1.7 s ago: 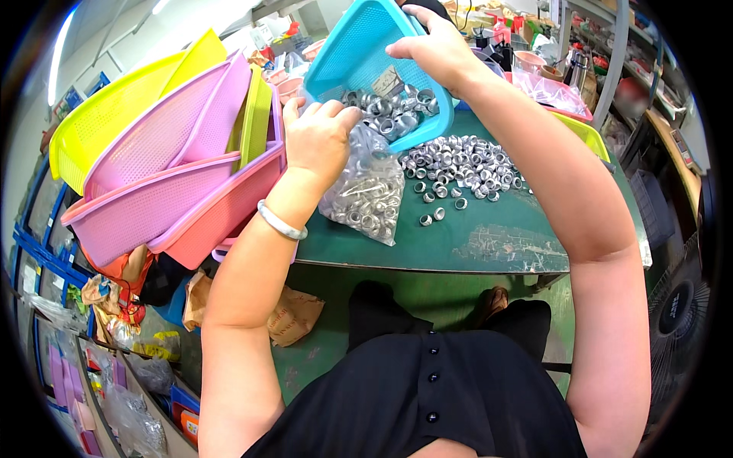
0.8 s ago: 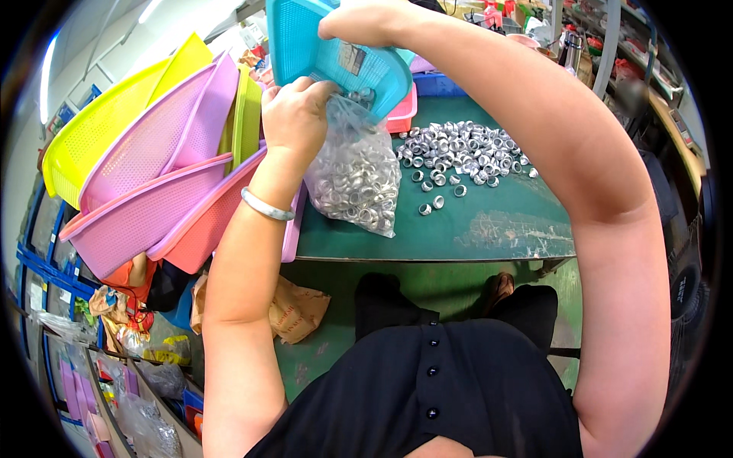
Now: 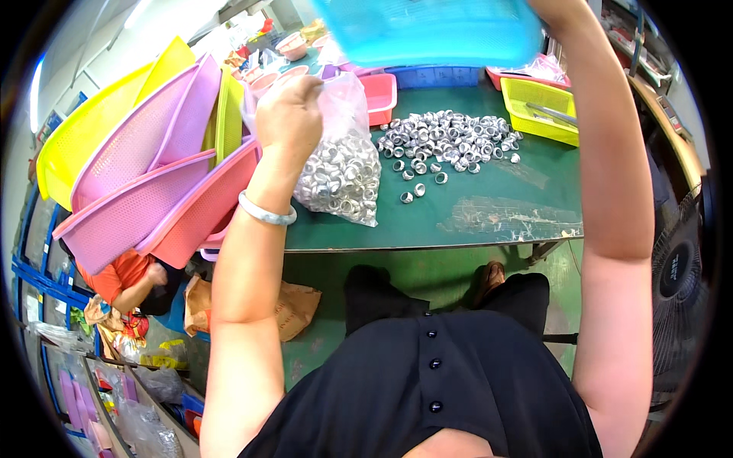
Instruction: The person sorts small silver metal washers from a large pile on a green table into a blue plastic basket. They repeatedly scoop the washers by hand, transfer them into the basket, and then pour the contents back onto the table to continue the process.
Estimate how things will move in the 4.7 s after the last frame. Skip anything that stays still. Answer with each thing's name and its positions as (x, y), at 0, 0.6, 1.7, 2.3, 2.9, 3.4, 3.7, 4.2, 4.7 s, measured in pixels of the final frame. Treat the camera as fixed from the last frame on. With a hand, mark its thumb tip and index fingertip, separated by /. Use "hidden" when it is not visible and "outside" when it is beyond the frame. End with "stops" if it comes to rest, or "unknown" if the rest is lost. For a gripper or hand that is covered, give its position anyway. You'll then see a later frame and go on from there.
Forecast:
blue plastic basket: (429, 25) (510, 286) (452, 284) (445, 283) (452, 285) (451, 286) (448, 285) (444, 286) (443, 283)
pile of silver metal rings: (449, 140) (449, 140) (435, 143) (442, 163) (457, 194) (451, 208) (451, 201) (452, 213) (442, 209)
left hand: (315, 85)/(319, 81) (441, 306)/(441, 263) (408, 282)/(419, 283) (398, 274)/(410, 275) (400, 282)/(415, 278) (397, 282)/(411, 276) (397, 278)/(412, 273) stops
right hand: outside (570, 292)/(570, 259) (414, 113)/(420, 100) (425, 180)/(416, 164) (414, 151)/(404, 144) (382, 155)/(375, 151) (422, 201)/(407, 195) (384, 175)/(376, 141) (394, 203)/(383, 190)

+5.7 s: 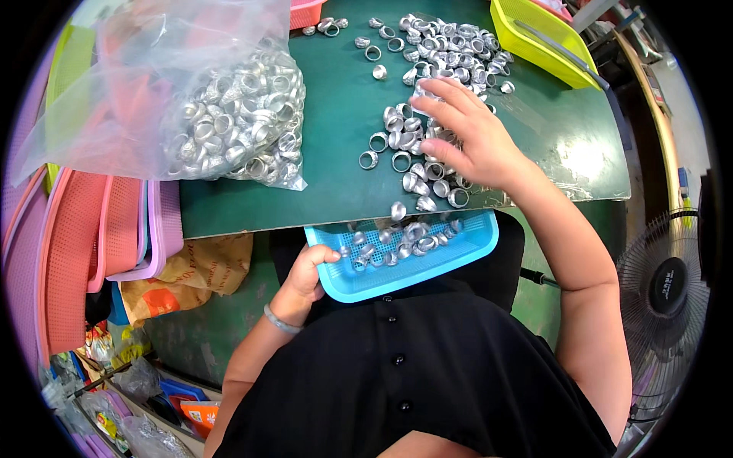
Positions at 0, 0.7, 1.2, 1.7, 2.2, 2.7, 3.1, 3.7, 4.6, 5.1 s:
blue plastic basket: (401, 250) (392, 255) (408, 247) (408, 246) (408, 247) (413, 244) (416, 244) (419, 242) (419, 243) (409, 252)
pile of silver metal rings: (435, 120) (428, 133) (425, 118) (434, 115) (449, 80) (438, 75) (442, 83) (428, 142) (418, 147) (430, 218)
left hand: (333, 257)/(350, 232) (338, 256)/(355, 230) (339, 252)/(357, 232) (339, 252)/(357, 233) (340, 255)/(357, 234) (344, 252)/(362, 232) (347, 251)/(364, 231) (349, 244)/(365, 231) (346, 248)/(364, 231) (349, 251)/(366, 236)
right hand: (430, 145)/(420, 112) (419, 244)/(405, 221) (399, 102)/(377, 93) (376, 169)/(363, 163) (469, 41)/(458, 28) (456, 31)/(453, 27) (460, 69)/(452, 55) (446, 140)/(440, 115) (505, 112)/(504, 93) (455, 245)/(442, 221)

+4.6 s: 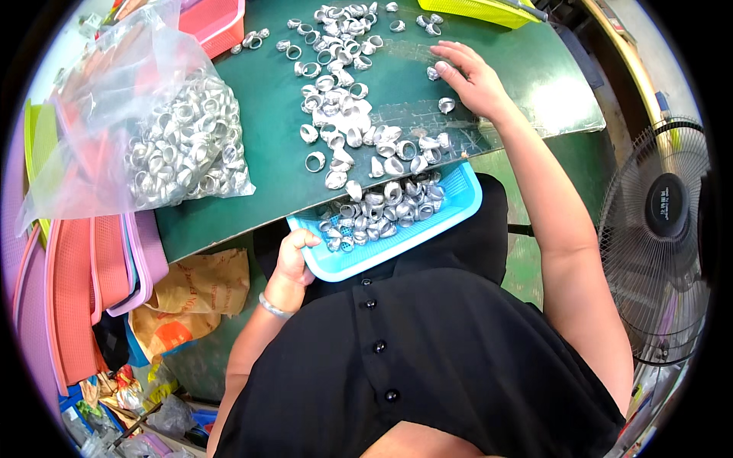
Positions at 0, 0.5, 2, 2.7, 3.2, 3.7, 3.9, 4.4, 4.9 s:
blue plastic basket: (386, 220) (378, 231) (478, 15) hidden hidden hidden hidden hidden (609, 124)
clear plastic bag of metal rings: (160, 124) (160, 124) (168, 131) (177, 110) (174, 117) (182, 110) (185, 110) (173, 122) (158, 138)
pile of silver metal rings: (355, 126) (360, 189) (316, 105) stops
left hand: (314, 240)/(330, 220) (318, 243)/(333, 224) (106, 117)/(91, 93) (74, 61)/(77, 82) (71, 78)/(62, 105) (76, 73)/(76, 84) (78, 82)/(80, 79) (63, 121)/(65, 122) (72, 82)/(70, 80)
right hand: (437, 68)/(433, 51) (410, 212)/(390, 191) (649, 123)/(600, 64) unknown

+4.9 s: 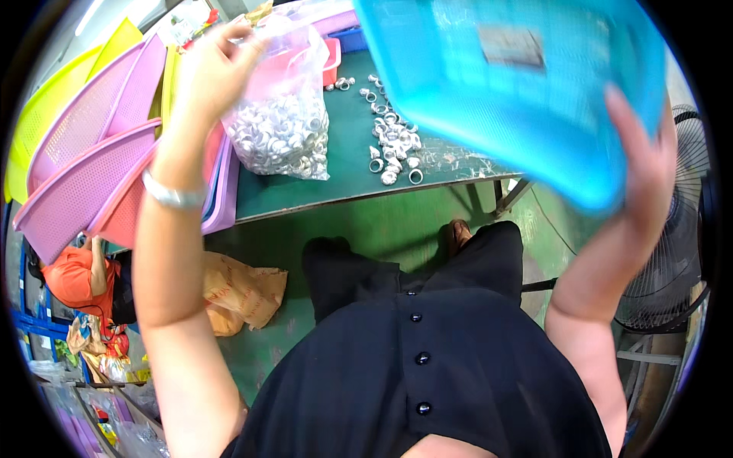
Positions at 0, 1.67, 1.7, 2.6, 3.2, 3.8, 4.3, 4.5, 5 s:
blue plastic basket: (510, 80) (420, 239) (421, 239) (418, 229) (415, 234) (417, 233) (412, 234) (409, 236) (406, 236)
pile of silver metal rings: (393, 137) (401, 113) (401, 114) (395, 154) (414, 174) (406, 170) (395, 183) (394, 208) (390, 211)
white paper slip with writing: hidden (411, 168) (411, 168) (411, 168) (411, 168) (403, 200) (408, 204) stops
left hand: (262, 41)/(249, 41) (360, 234)/(366, 225) (360, 234)/(366, 225) (359, 216)/(374, 218) (358, 223)/(371, 222) (358, 222)/(370, 220) (356, 225)/(368, 222) (353, 227)/(362, 223) (350, 227)/(359, 225)
right hand: (611, 96)/(617, 60) (394, 68)/(389, 60) (390, 70)/(385, 64) (394, 156)/(384, 140) (428, 84)/(426, 72) (426, 166)/(416, 154) (384, 116)/(377, 105) (350, 92)/(340, 80) (334, 100)/(329, 91)

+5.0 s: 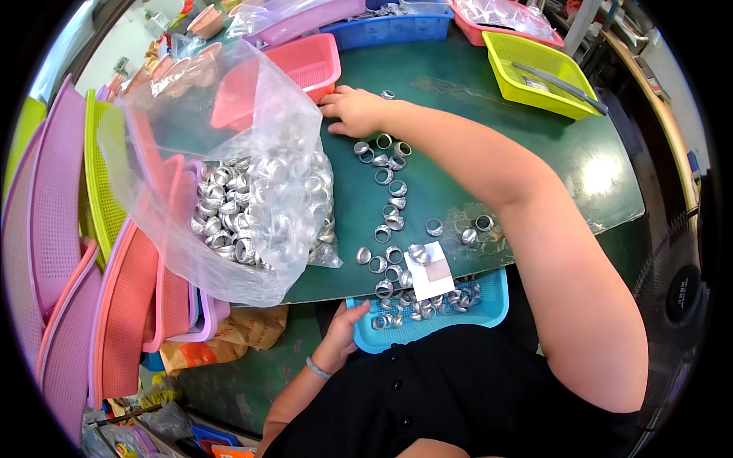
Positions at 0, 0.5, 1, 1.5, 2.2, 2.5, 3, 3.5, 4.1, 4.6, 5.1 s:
blue plastic basket: (428, 305) (424, 309) (418, 307) (420, 311) (416, 315) (402, 336) (391, 362) (479, 256) (498, 114) (497, 105) (499, 107)
pile of silver metal rings: (415, 292) (414, 289) (403, 293) (413, 307) (413, 314) (403, 350) (390, 375) (489, 279) (529, 135) stops
white paper slip with writing: (429, 270) (429, 270) (429, 270) (429, 270) (429, 270) (429, 270) (429, 270) (441, 193) (450, 138) (457, 153) (449, 150)
left hand: (366, 301)/(373, 288) (362, 303)/(369, 286) (354, 301)/(366, 285) (352, 307)/(368, 294) (353, 322)/(366, 305) (336, 359)/(351, 337) (296, 392)/(287, 352) (456, 264)/(494, 229) (480, 115)/(481, 103) (477, 106)/(448, 83) (472, 112)/(462, 91)
right hand: (331, 128)/(322, 114) (369, 119)/(360, 104) (369, 247)/(349, 234) (417, 313)/(400, 303) (445, 292)/(429, 281) (468, 317)/(463, 283) (478, 335)/(463, 288) (582, 236)/(559, 191) (580, 87)/(549, 74) (562, 78)/(535, 68) (559, 78)/(532, 70)

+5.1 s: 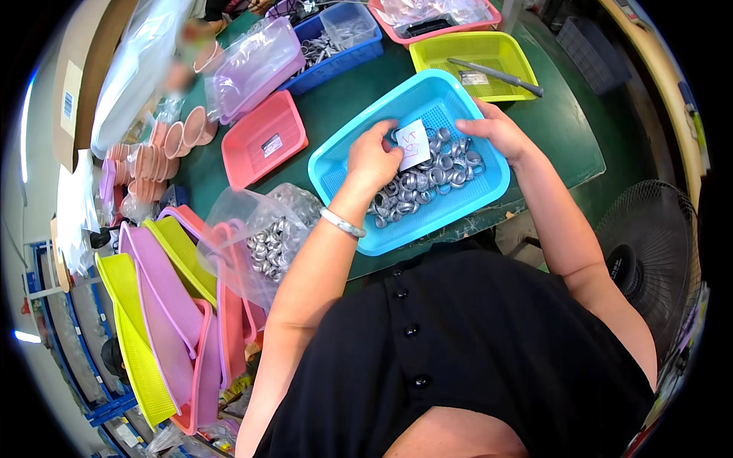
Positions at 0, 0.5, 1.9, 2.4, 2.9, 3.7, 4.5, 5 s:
blue plastic basket: (410, 160) (412, 161) (327, 155) (291, 218) (261, 275) (262, 310) (414, 175) (401, 182)
clear plastic bag of metal rings: (261, 238) (261, 238) (261, 238) (308, 283) (307, 272) (322, 266) (313, 249) (312, 243)
pile of silver metal rings: (429, 177) (424, 179) (332, 168) (306, 232) (281, 296) (319, 276) (313, 262) (319, 246)
white paper slip with writing: (412, 144) (415, 148) (278, 257) (331, 283) (317, 269) (295, 255) (271, 237) (290, 246)
left hand: (400, 153)/(394, 132) (393, 144)/(390, 142) (268, 292)/(268, 289) (306, 318)/(305, 312) (296, 303)/(298, 300) (273, 285)/(278, 281) (256, 262)/(255, 257) (269, 252)/(266, 249)
right hand: (457, 123)/(445, 103) (459, 124)/(447, 101) (403, 81)/(378, 75) (284, 184)/(279, 128) (248, 269)/(199, 230) (295, 291)/(234, 316) (454, 159)/(461, 130) (447, 170)/(459, 151)

